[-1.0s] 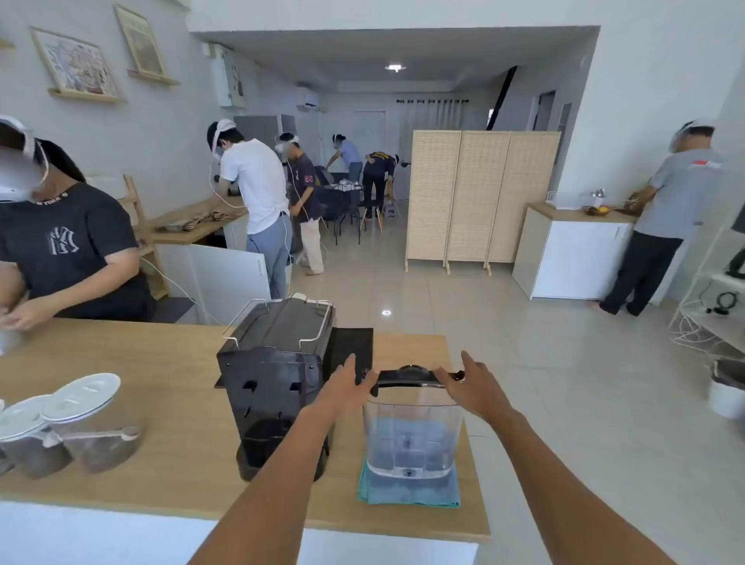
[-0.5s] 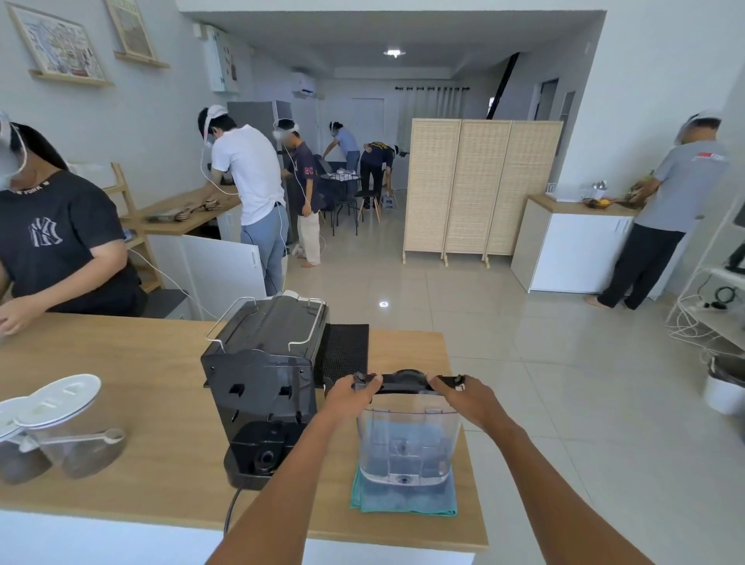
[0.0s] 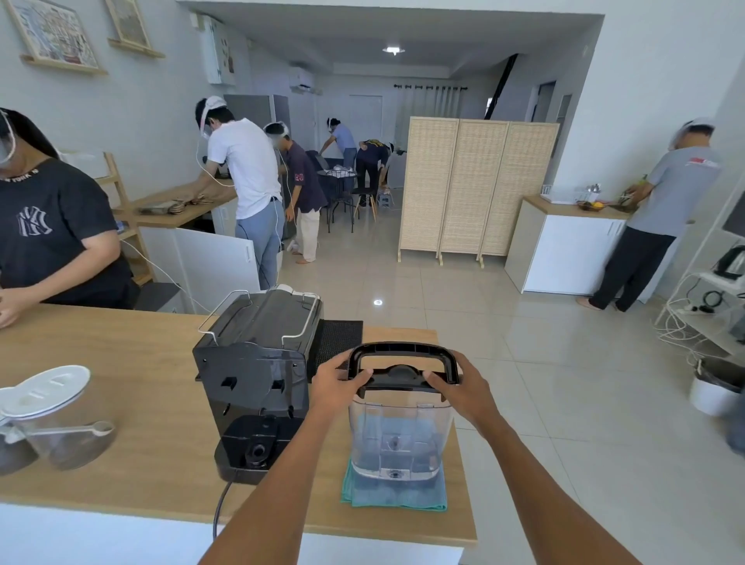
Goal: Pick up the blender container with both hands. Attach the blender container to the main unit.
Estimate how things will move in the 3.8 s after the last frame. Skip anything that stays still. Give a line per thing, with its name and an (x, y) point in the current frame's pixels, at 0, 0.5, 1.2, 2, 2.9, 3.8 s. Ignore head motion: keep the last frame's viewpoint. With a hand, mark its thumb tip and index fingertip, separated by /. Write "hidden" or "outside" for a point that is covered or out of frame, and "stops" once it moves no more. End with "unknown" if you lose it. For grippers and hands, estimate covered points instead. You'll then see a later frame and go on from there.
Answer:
clear container with black lid and handle: (399, 428) (400, 427) (401, 428) (402, 431) (370, 424) (223, 406)
left hand: (370, 373)/(362, 354) (374, 373)/(360, 355) (369, 359)/(366, 347) (395, 417)/(366, 356) (358, 415)/(325, 351) (219, 397)/(188, 330)
right hand: (424, 371)/(438, 352) (435, 351)/(437, 343) (430, 360)/(444, 342) (414, 422)/(436, 359) (387, 418)/(415, 343) (245, 398)/(301, 329)

